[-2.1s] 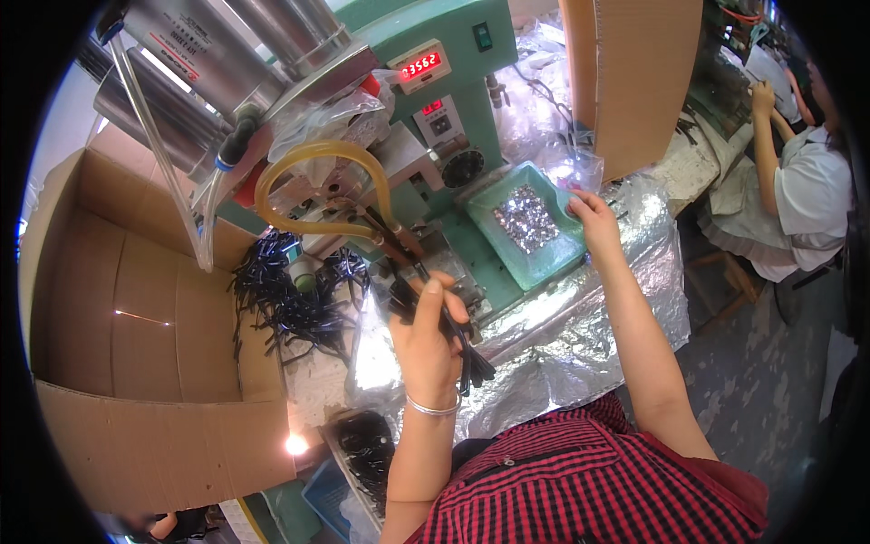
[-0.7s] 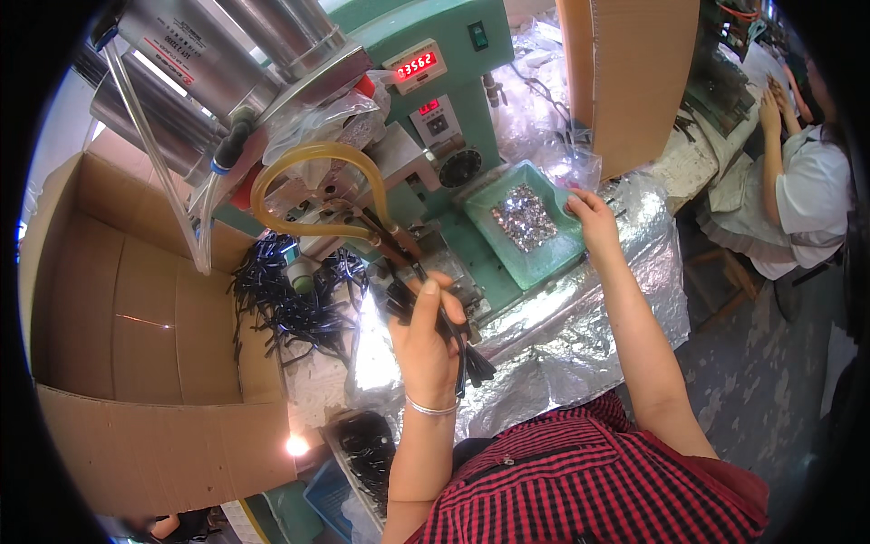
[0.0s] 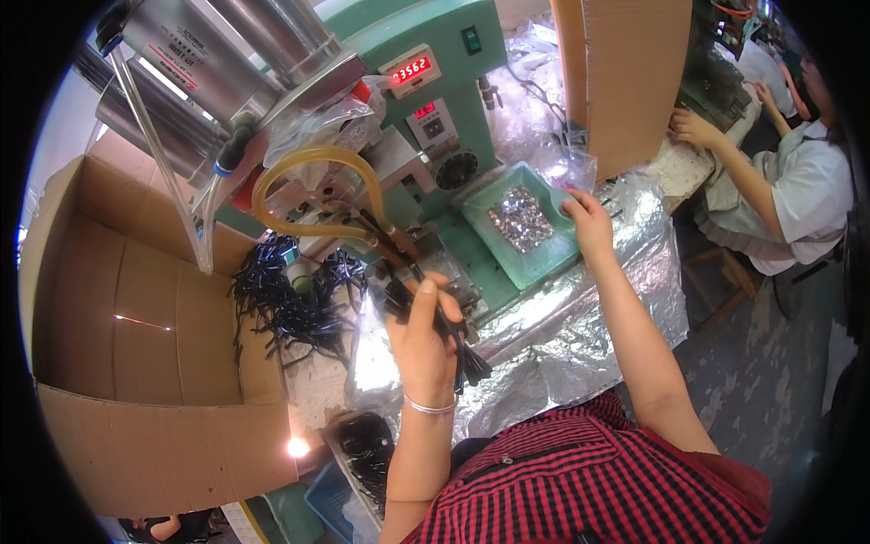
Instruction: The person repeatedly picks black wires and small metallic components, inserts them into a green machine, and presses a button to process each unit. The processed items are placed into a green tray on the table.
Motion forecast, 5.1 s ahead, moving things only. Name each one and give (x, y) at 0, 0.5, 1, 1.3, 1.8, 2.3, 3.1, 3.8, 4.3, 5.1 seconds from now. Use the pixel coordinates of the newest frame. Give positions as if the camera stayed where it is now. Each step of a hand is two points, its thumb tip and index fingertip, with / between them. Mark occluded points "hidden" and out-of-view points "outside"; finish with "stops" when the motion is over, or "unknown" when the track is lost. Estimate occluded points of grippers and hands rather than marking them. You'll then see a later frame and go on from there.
bundle of black plastic strips: (434, 328) (432, 329) (431, 329) (433, 328) (433, 328) (431, 330) (432, 329) (433, 329) (433, 330) (447, 357)
black plastic strip: (428, 291) (428, 292) (427, 292) (428, 291) (427, 292) (427, 293) (428, 292) (428, 292) (428, 292) (470, 338)
left hand: (427, 281)/(440, 280) (426, 282)/(439, 281) (425, 282)/(438, 281) (427, 281)/(438, 281) (426, 281)/(437, 281) (424, 281)/(438, 282) (427, 280)/(439, 282) (426, 279)/(437, 281) (425, 281)/(436, 282) (451, 310)/(468, 309)
right hand: (567, 202)/(565, 194) (567, 203)/(565, 193) (567, 202)/(565, 193) (567, 201)/(564, 193) (569, 200)/(565, 192) (570, 201)/(566, 192) (569, 199)/(565, 193) (568, 198)/(566, 193) (568, 198)/(565, 193) (529, 281)/(528, 274)

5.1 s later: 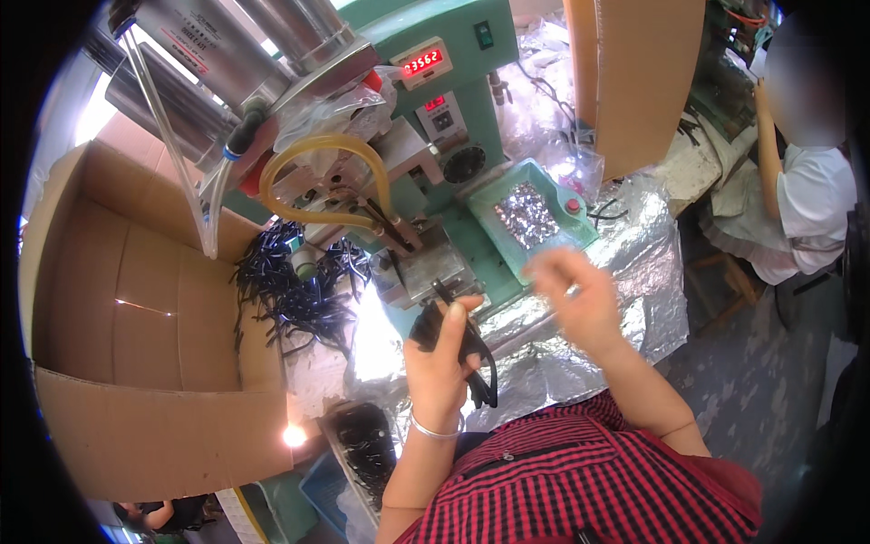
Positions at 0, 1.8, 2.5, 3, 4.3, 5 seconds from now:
bundle of black plastic strips: (449, 350) (362, 333) (439, 321) stops
black plastic strip: hidden (457, 312) (436, 290) (440, 287) (442, 303) (442, 308)
left hand: (454, 303)/(471, 303) (340, 289)/(344, 296) (434, 270)/(451, 270) stops
right hand: (533, 277)/(532, 270) (444, 300)/(446, 312) (577, 197)/(574, 191) stops

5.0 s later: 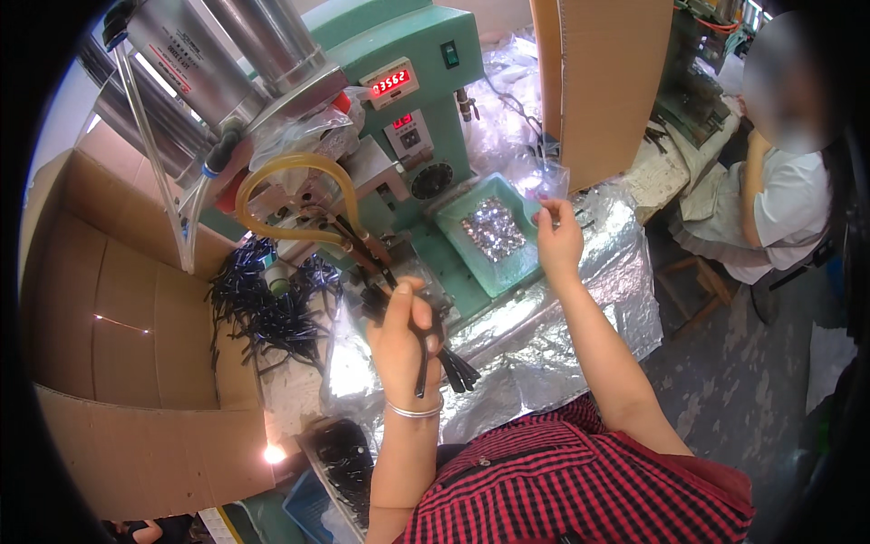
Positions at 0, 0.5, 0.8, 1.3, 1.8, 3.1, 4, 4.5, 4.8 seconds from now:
bundle of black plastic strips: (412, 336) (414, 334) (414, 333) (420, 356) (435, 358) (286, 320) stops
black plastic strip: (412, 321) (414, 320) (416, 320) (425, 334) hidden hidden hidden hidden hidden
right hand: (543, 212)/(544, 207) (543, 212)/(544, 208) (544, 211)/(543, 208) (534, 238)/(534, 230) (448, 345)/(438, 346) (414, 323)/(424, 336) (414, 320)/(416, 331) stops

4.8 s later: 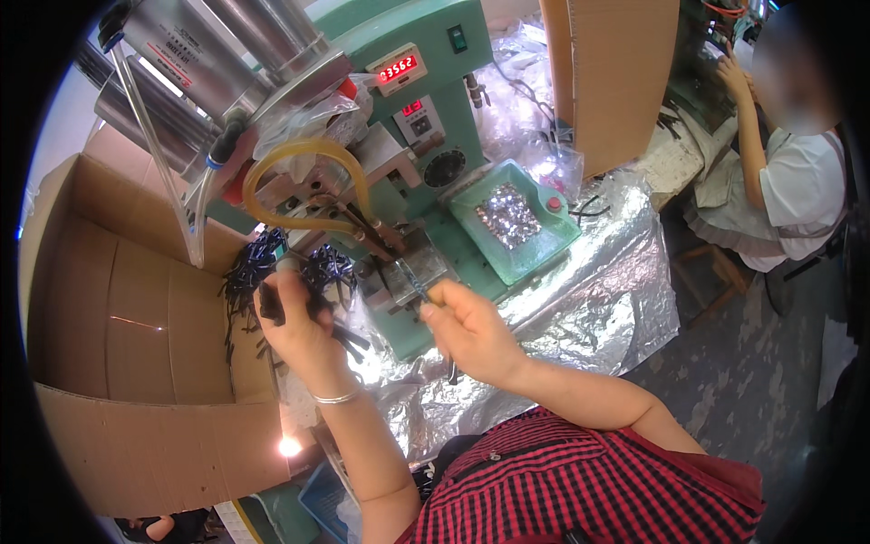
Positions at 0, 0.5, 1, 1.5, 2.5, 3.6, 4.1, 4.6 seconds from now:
bundle of black plastic strips: (302, 313) (412, 336) (419, 322) stops
left hand: (281, 269)/(287, 284) (406, 295)/(419, 295) (413, 271)/(429, 273) stops
right hand: (427, 310)/(430, 319) (445, 297)/(444, 309) (558, 189)/(554, 184) stops

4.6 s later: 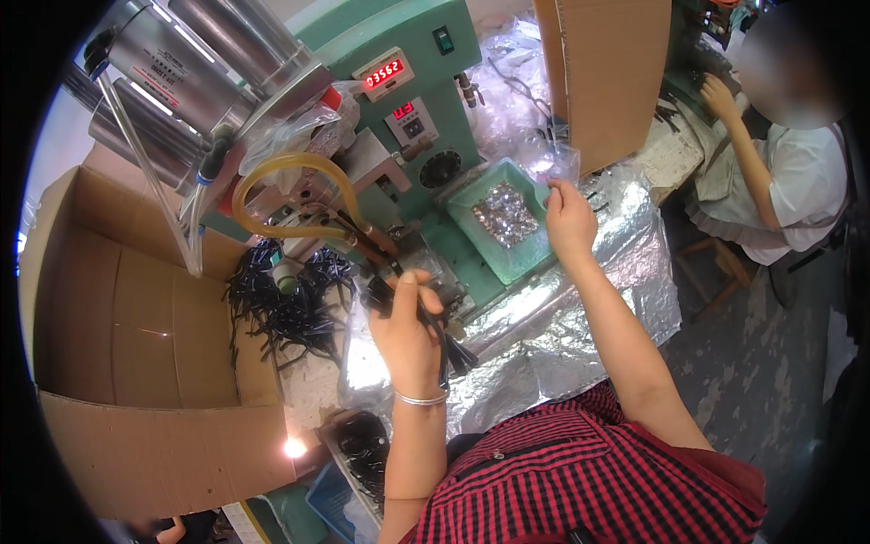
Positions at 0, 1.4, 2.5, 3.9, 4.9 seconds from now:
bundle of black plastic strips: (416, 324) (407, 386) (365, 369) (293, 321) (326, 363)
black plastic strip: (424, 309) (423, 382) hidden hidden hidden
black plastic strip: hidden hidden (427, 352) (425, 309) (443, 315)
left hand: (406, 274)/(422, 277) (416, 356)/(427, 360) (374, 333)/(379, 330) (293, 277)/(298, 276) (334, 326)/(331, 334)
right hand: (557, 192)/(551, 186) (575, 190)/(573, 182) (449, 354)/(438, 342) (420, 306)/(422, 316) (439, 310)/(434, 313)

